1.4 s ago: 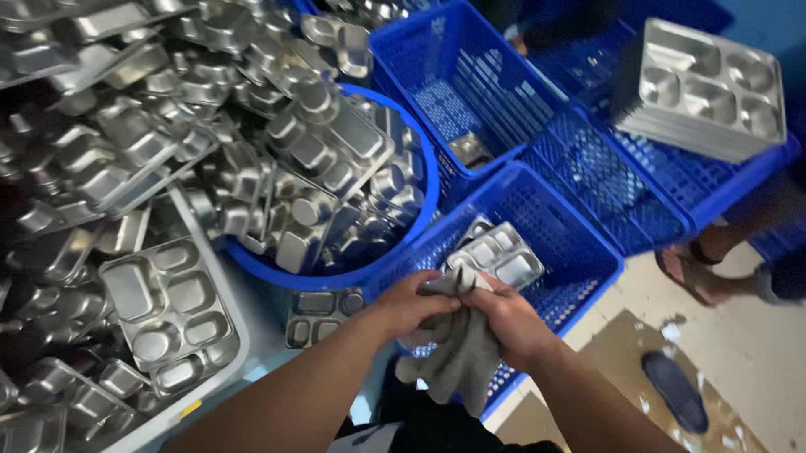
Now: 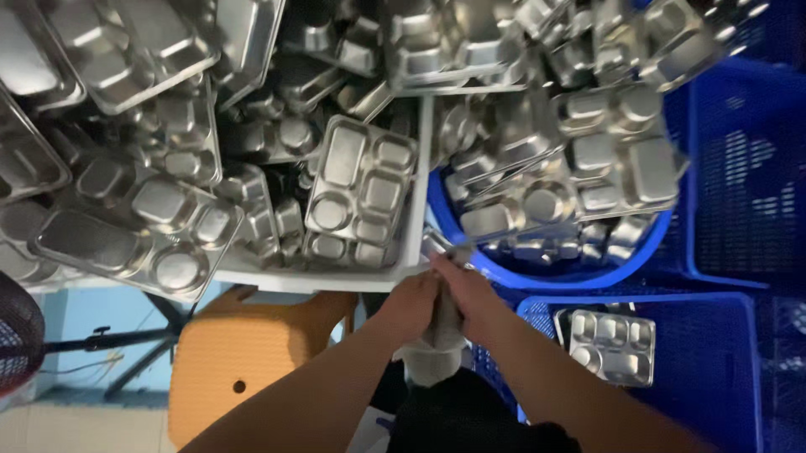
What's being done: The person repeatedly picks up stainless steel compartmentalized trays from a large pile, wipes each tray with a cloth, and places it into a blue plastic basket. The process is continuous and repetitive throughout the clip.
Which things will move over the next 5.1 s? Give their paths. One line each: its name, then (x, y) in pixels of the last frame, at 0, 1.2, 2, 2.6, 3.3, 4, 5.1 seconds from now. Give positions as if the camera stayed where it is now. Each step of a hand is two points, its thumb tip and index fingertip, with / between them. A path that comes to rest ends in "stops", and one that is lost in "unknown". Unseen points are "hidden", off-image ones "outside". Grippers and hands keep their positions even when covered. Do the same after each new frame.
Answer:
gray wiping cloth: (438, 325) (452, 285) (588, 102) (642, 222) (717, 232) outside (521, 295)
steel compartment tray: (359, 191) (400, 186) (498, 193) (512, 125) (510, 3) (548, 120) (566, 85)
left hand: (435, 279)/(436, 282) (365, 202)/(363, 199) (505, 274)/(511, 214) (609, 323)/(657, 199) (353, 33)/(416, 11) (473, 118)/(516, 49) (659, 12)/outside
right hand: (438, 262)/(426, 274) (465, 296)/(462, 294) (604, 77)/(553, 86) (774, 122)/(611, 149) outside/(791, 166) outside (476, 332)/(460, 250)

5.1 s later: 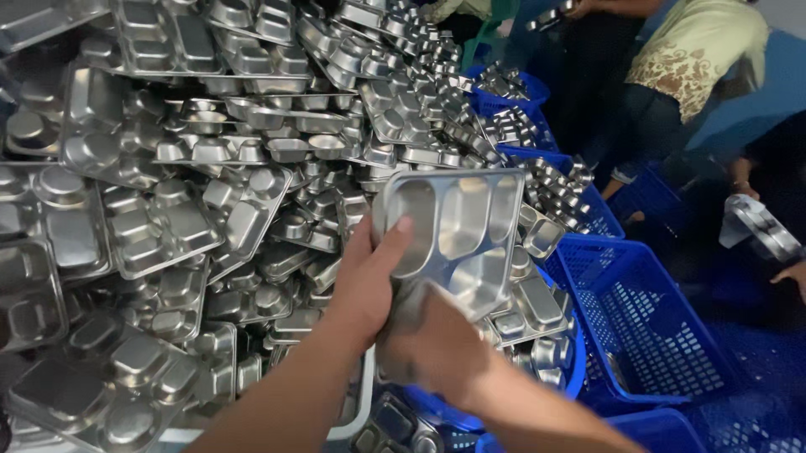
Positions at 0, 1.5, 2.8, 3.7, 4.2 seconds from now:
gray wiping cloth: (409, 321) outside (451, 410) (401, 351) (415, 369)
steel compartment tray: (451, 245) outside stops
left hand: (401, 224)/(402, 209) outside/(554, 427) (423, 371)/(421, 395) (396, 325)/(401, 341) (338, 245)/(346, 248)
right hand: (390, 334)/(383, 311) outside (479, 392)/(475, 373) (411, 338)/(395, 342) (431, 369)/(431, 366)

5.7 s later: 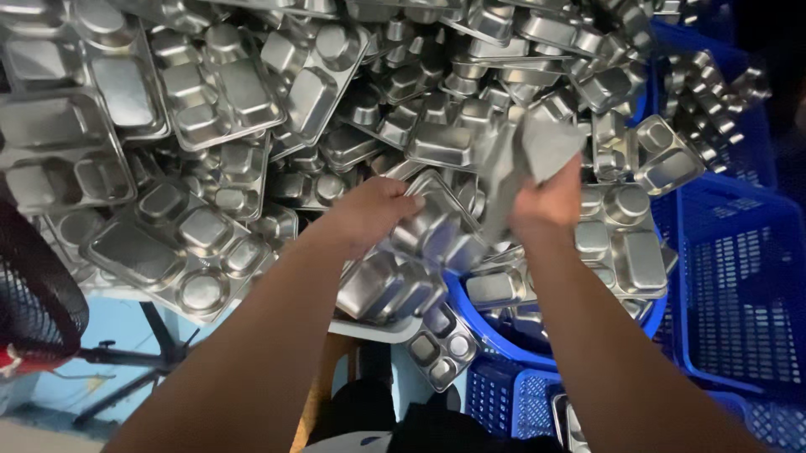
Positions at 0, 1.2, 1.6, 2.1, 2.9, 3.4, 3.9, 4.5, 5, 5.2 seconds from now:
gray wiping cloth: (526, 161) (515, 196) (491, 200) (606, 250) (616, 178) (728, 199) (772, 306) outside outside outside
steel compartment tray: (438, 226) (406, 214) (444, 211) (527, 231) (732, 404) (739, 372) (718, 303) (792, 245) (629, 430) outside
left hand: (421, 203)/(413, 218) (401, 144)/(441, 193) (408, 119)/(443, 136) (410, 129)/(433, 120) (616, 269)/(635, 247) (532, 241)/(600, 185) (684, 429)/(765, 316) (573, 253)/(569, 227) (544, 372)/(537, 354) (560, 412)/(550, 403)
right hand: (481, 178)/(508, 149) (555, 204)/(529, 158) (471, 183)/(505, 112) (672, 256)/(670, 198) (718, 171)/(702, 141) (740, 196)/(715, 186) outside/(724, 253) outside outside outside

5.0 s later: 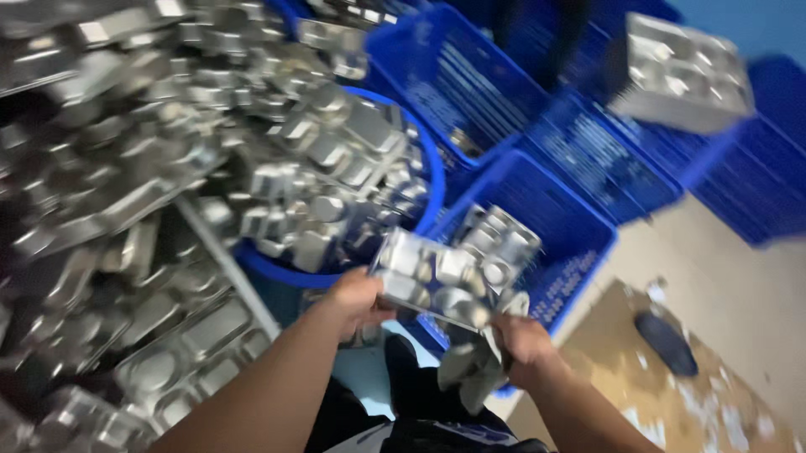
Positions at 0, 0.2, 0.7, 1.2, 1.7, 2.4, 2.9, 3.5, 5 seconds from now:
gray wiping cloth: (481, 359) (513, 375) (552, 321) (431, 248) (304, 310) (285, 340) (315, 363) (289, 367) (306, 184)
steel compartment tray: (435, 279) (471, 301) (489, 240) stops
steel compartment tray: (189, 365) (189, 365) (189, 365) (189, 365) (189, 365) (189, 365) (180, 358) (203, 353) (385, 195)
left hand: (387, 285)/(379, 273) (428, 289)/(424, 285) (479, 289)/(445, 272) (433, 245)/(429, 239) (246, 321)/(245, 306) (288, 342)/(302, 342) (224, 351)/(229, 345) (232, 329)/(227, 320) (296, 205)/(347, 200)
right hand: (488, 316)/(491, 325) (524, 343)/(522, 347) (564, 308)/(551, 300) (437, 292)/(426, 253) (331, 284)/(307, 249) (272, 329)/(272, 339) (345, 375)/(334, 368) (300, 342)/(291, 346) (332, 255)/(328, 218)

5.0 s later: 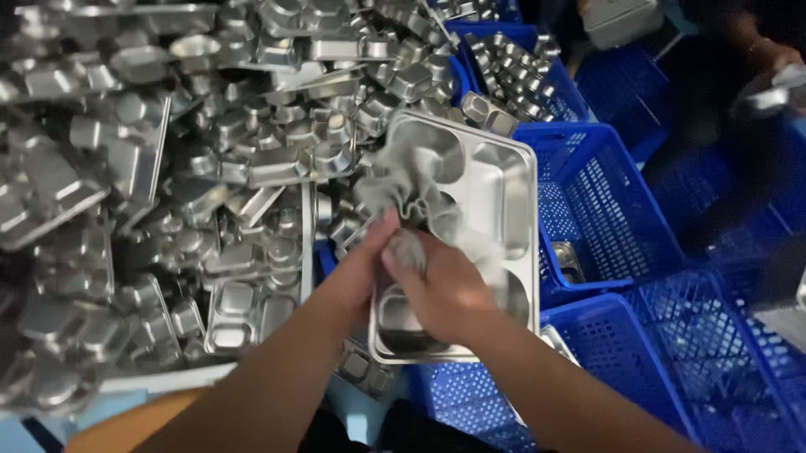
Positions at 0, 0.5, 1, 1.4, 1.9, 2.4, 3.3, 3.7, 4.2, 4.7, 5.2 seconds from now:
gray wiping cloth: (403, 201) (468, 230) outside outside (517, 451) (397, 391) (350, 322) (367, 321) (356, 318) (342, 314) (286, 262)
steel compartment tray: (456, 237) (435, 244) (479, 366) (546, 387) (534, 359) stops
steel compartment tray: (307, 215) (307, 215) (307, 215) (307, 215) (307, 215) (307, 215) (307, 215) (296, 209) (334, 210) (309, 224) (288, 220)
left hand: (388, 213)/(427, 232) (381, 226)/(401, 230) (451, 330)/(452, 343) (505, 396)/(481, 359) (427, 389)/(404, 365) (350, 385)/(342, 366) (313, 252)/(302, 255) (318, 214)/(304, 218) (344, 230)/(330, 219) (301, 238)/(302, 239) (218, 219)/(235, 239)
right hand: (391, 261)/(405, 236) (468, 219)/(478, 224) (541, 429)/(531, 433) outside (533, 419)/(527, 437) (405, 365)/(404, 366) (364, 299)/(363, 298) (378, 300)/(376, 305) (374, 296)/(372, 304) (362, 290)/(357, 292) (297, 229)/(290, 233)

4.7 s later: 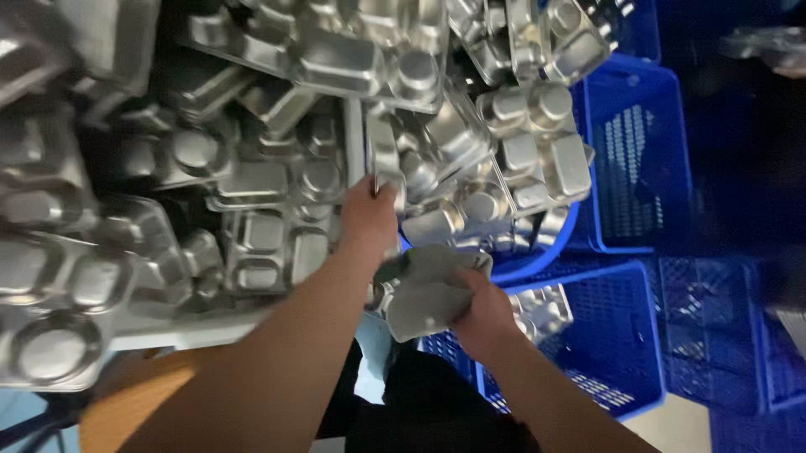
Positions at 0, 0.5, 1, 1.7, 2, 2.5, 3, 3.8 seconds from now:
gray wiping cloth: (431, 292) (440, 256) (706, 283) outside outside outside (617, 440) (478, 401)
steel compartment tray: (382, 157) (398, 163) (490, 167) (642, 58) (603, 116) (519, 354) (545, 302) (545, 302)
left hand: (390, 185)/(382, 183) (347, 173)/(361, 206) (590, 370)/(551, 309) (796, 166)/(775, 147) (637, 238)/(636, 191) (586, 330)/(577, 334) (549, 333)/(526, 315) (426, 388)/(400, 358)
right hand: (465, 269)/(448, 265) (479, 214)/(445, 208) (649, 281)/(644, 250) outside outside (659, 432)/(658, 424) (634, 425)/(623, 417) (497, 389)/(491, 374)

